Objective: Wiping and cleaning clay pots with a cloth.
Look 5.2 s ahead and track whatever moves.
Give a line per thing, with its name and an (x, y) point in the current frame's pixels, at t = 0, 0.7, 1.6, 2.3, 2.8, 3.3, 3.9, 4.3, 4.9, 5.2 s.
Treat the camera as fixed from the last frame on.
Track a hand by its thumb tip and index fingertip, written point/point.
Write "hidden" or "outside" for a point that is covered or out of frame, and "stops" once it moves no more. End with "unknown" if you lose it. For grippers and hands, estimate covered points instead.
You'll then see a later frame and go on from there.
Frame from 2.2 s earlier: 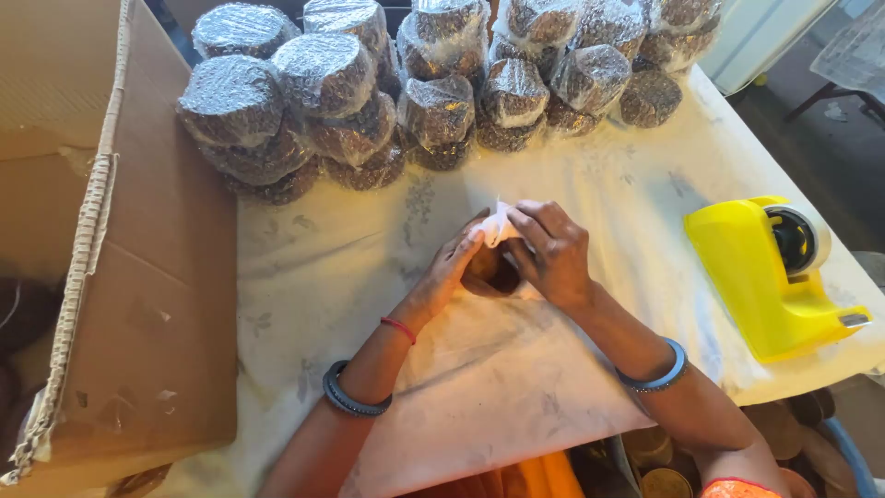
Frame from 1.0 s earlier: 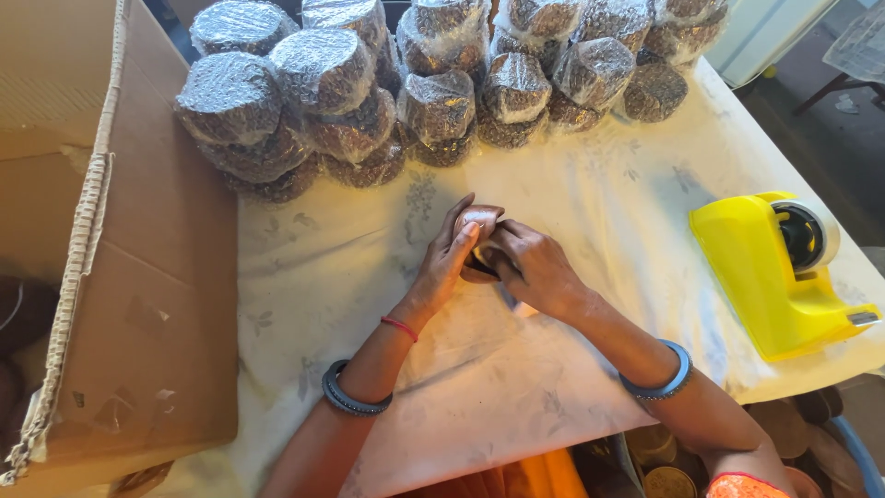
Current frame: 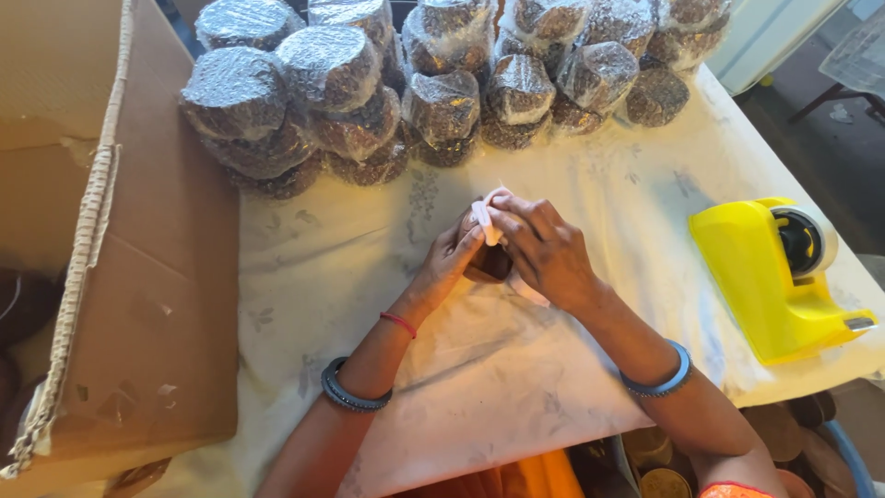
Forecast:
small brown clay pot: (488, 255) (494, 241) (484, 240) (469, 223) (503, 241) (470, 223) (484, 232) (476, 228) (505, 242) (503, 254)
pale pink wiping cloth: (495, 228) (525, 255) (521, 291) (530, 284) (530, 251) (525, 242) (528, 295) (518, 266) (526, 242) (508, 226)
left hand: (479, 230)/(491, 205) (495, 242)/(486, 197) (471, 220)/(490, 204) (466, 218)/(448, 179) (505, 242)/(486, 193) (429, 198)/(474, 197) (469, 212)/(493, 202) (465, 210)/(495, 204) (509, 253)/(500, 200) (503, 244)/(510, 220)
right hand: (505, 244)/(493, 213) (522, 222)/(514, 194) (503, 256)/(502, 251) (503, 256)/(494, 247) (529, 222)/(525, 194) (515, 213)/(525, 184) (510, 255)/(489, 226) (516, 243)/(507, 235) (521, 229)/(513, 198) (515, 236)/(509, 206)

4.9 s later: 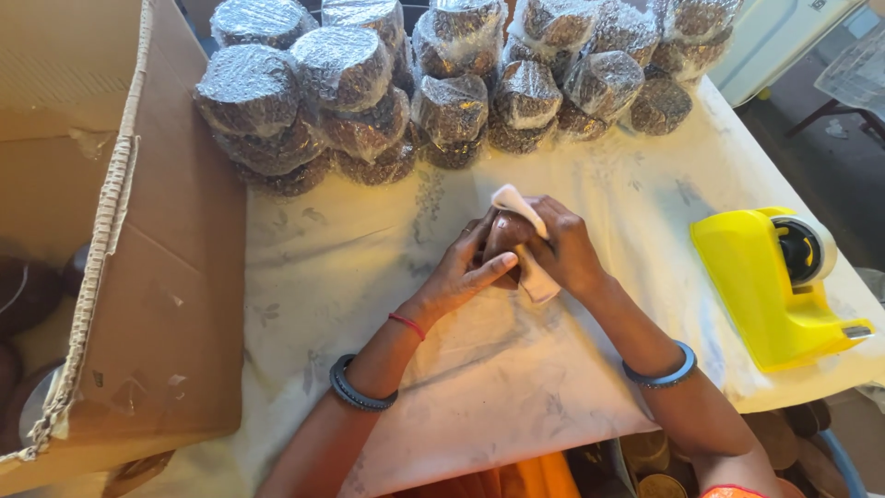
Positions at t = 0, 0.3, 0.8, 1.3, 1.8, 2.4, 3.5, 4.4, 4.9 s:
small brown clay pot: (507, 246) (505, 258) (503, 259) (491, 240) (490, 237) (469, 225) (503, 256) (487, 247) (488, 243)
pale pink wiping cloth: (528, 246) (511, 230) (514, 232) (516, 250) (512, 253) (518, 254) (510, 221) (509, 249) (499, 235)
left hand: (511, 256)/(503, 205) (505, 248)/(512, 224) (508, 254)/(510, 228) (489, 226)/(506, 214) (489, 226)/(498, 212) (465, 212)/(478, 198) (517, 262)/(511, 211) (481, 223)/(490, 199) (489, 229)/(485, 191)
right hand: (524, 233)/(516, 203) (518, 240)/(513, 210) (520, 242)/(511, 211) (505, 260)/(498, 231) (522, 258)/(502, 231) (529, 237)/(522, 223) (518, 238)/(513, 203) (512, 250)/(495, 219) (508, 257)/(500, 236)

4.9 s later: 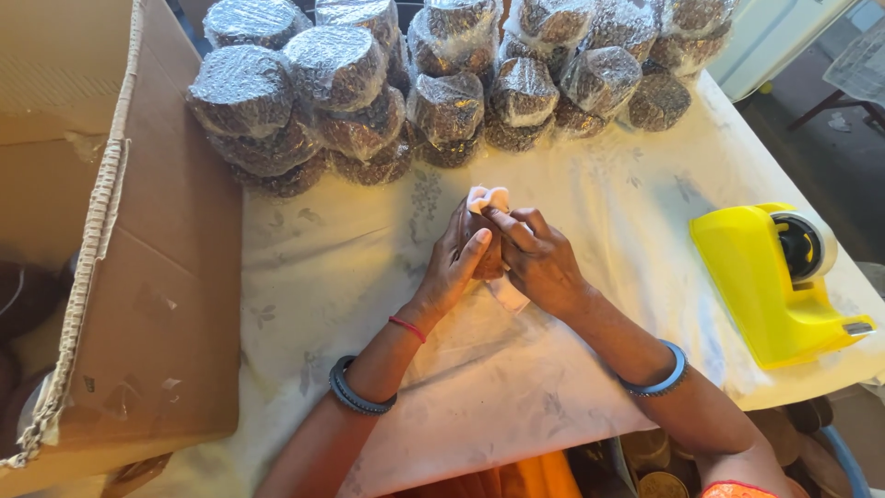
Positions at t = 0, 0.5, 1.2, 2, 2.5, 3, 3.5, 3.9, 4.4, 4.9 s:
small brown clay pot: (484, 243) (485, 241) (507, 243) (505, 251) (488, 231) (491, 231) (472, 217) (505, 247) (512, 251) (521, 245)
pale pink wiping cloth: (495, 235) (508, 298) (531, 246) (524, 228) (513, 270) (509, 276) (536, 263) (529, 235) (529, 230) (537, 243)
left hand: (484, 230)/(481, 191) (501, 252)/(471, 187) (520, 259)/(483, 187) (491, 231)/(513, 221) (481, 221)/(494, 203) (494, 234)/(475, 190) (470, 213)/(450, 174) (505, 241)/(500, 201) (519, 254)/(502, 200) (518, 256)/(508, 209)
right hand: (504, 257)/(496, 236) (499, 274)/(482, 262) (519, 231)/(513, 205) (520, 238)/(522, 203) (492, 262)/(487, 235) (513, 270)/(503, 256) (548, 240)/(530, 219) (531, 235)/(514, 200) (519, 239)/(516, 199) (519, 237)/(516, 200)

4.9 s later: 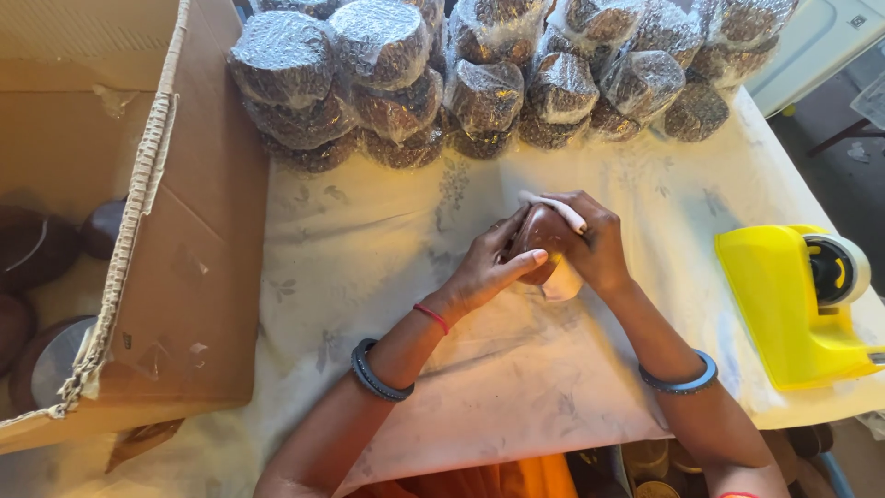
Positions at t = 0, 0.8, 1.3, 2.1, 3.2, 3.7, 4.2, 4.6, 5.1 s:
small brown clay pot: (543, 243) (525, 242) (513, 230) (525, 230) (525, 233) (510, 229) (515, 227) (507, 221) (506, 217)
pale pink wiping cloth: (560, 242) (556, 248) (526, 253) (547, 276) (559, 243) (543, 227) (532, 262) (537, 280) (543, 260)
left hand: (540, 253)/(533, 205) (530, 231)/(543, 217) (513, 215)/(531, 208) (525, 224)/(518, 188) (510, 208)/(537, 200) (503, 204)/(523, 199) (524, 224)/(511, 188) (517, 220)/(498, 174) (489, 195)/(483, 183)
right hand: (542, 234)/(543, 197) (551, 225)/(552, 199) (537, 254)/(515, 222) (538, 261)/(528, 248) (545, 218)/(548, 193) (544, 236)/(536, 210) (541, 267)/(528, 236) (528, 260)/(522, 244) (542, 220)/(545, 204)

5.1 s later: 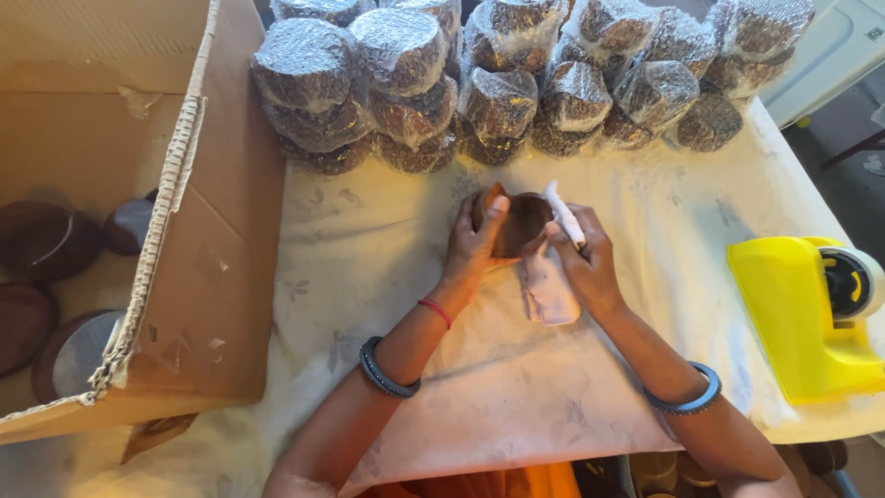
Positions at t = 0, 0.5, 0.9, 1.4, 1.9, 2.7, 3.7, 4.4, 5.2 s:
small brown clay pot: (514, 224) (492, 221) (510, 230) (524, 248) (529, 229) (547, 249) (539, 250) (545, 261) (547, 250)
pale pink wiping cloth: (552, 267) (529, 244) (537, 266) (551, 285) (553, 261) (564, 251) (563, 248) (565, 254) (578, 243)
left hand: (498, 201)/(493, 190) (469, 198)/(495, 199) (486, 200)/(504, 199) (527, 225)/(526, 218) (513, 214)/(524, 229) (546, 255)/(560, 249) (550, 286)/(557, 251) (558, 307)/(554, 275) (561, 282)/(563, 244)
right hand: (551, 227)/(554, 211) (545, 267)/(520, 230) (550, 232)/(550, 199) (541, 258)/(527, 231) (557, 244)/(565, 202) (574, 234)/(580, 198) (568, 221)/(561, 207) (565, 224)/(554, 217) (579, 206)/(575, 213)

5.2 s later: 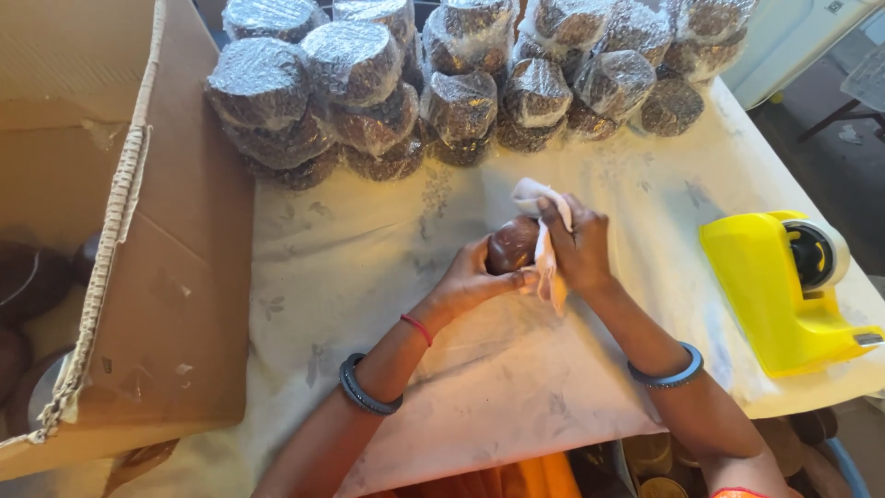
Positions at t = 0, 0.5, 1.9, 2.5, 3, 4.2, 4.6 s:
small brown clay pot: (514, 248) (536, 272) (522, 264) (502, 249) (500, 233) (487, 247) (477, 248)
pale pink wiping cloth: (546, 238) (573, 211) (565, 216) (518, 229) (534, 244) (539, 229) (493, 224)
left hand: (530, 279)/(531, 241) (555, 313)/(554, 264) (551, 307)/(552, 285) (510, 247)/(528, 249) (467, 216)/(492, 209) (450, 206)/(503, 207) (453, 208)/(490, 205)
right hand: (542, 202)/(541, 210) (588, 182)/(584, 189) (595, 186)/(588, 172) (522, 224)/(526, 184) (542, 210)/(521, 213) (569, 206)/(577, 191) (499, 259)/(492, 218)

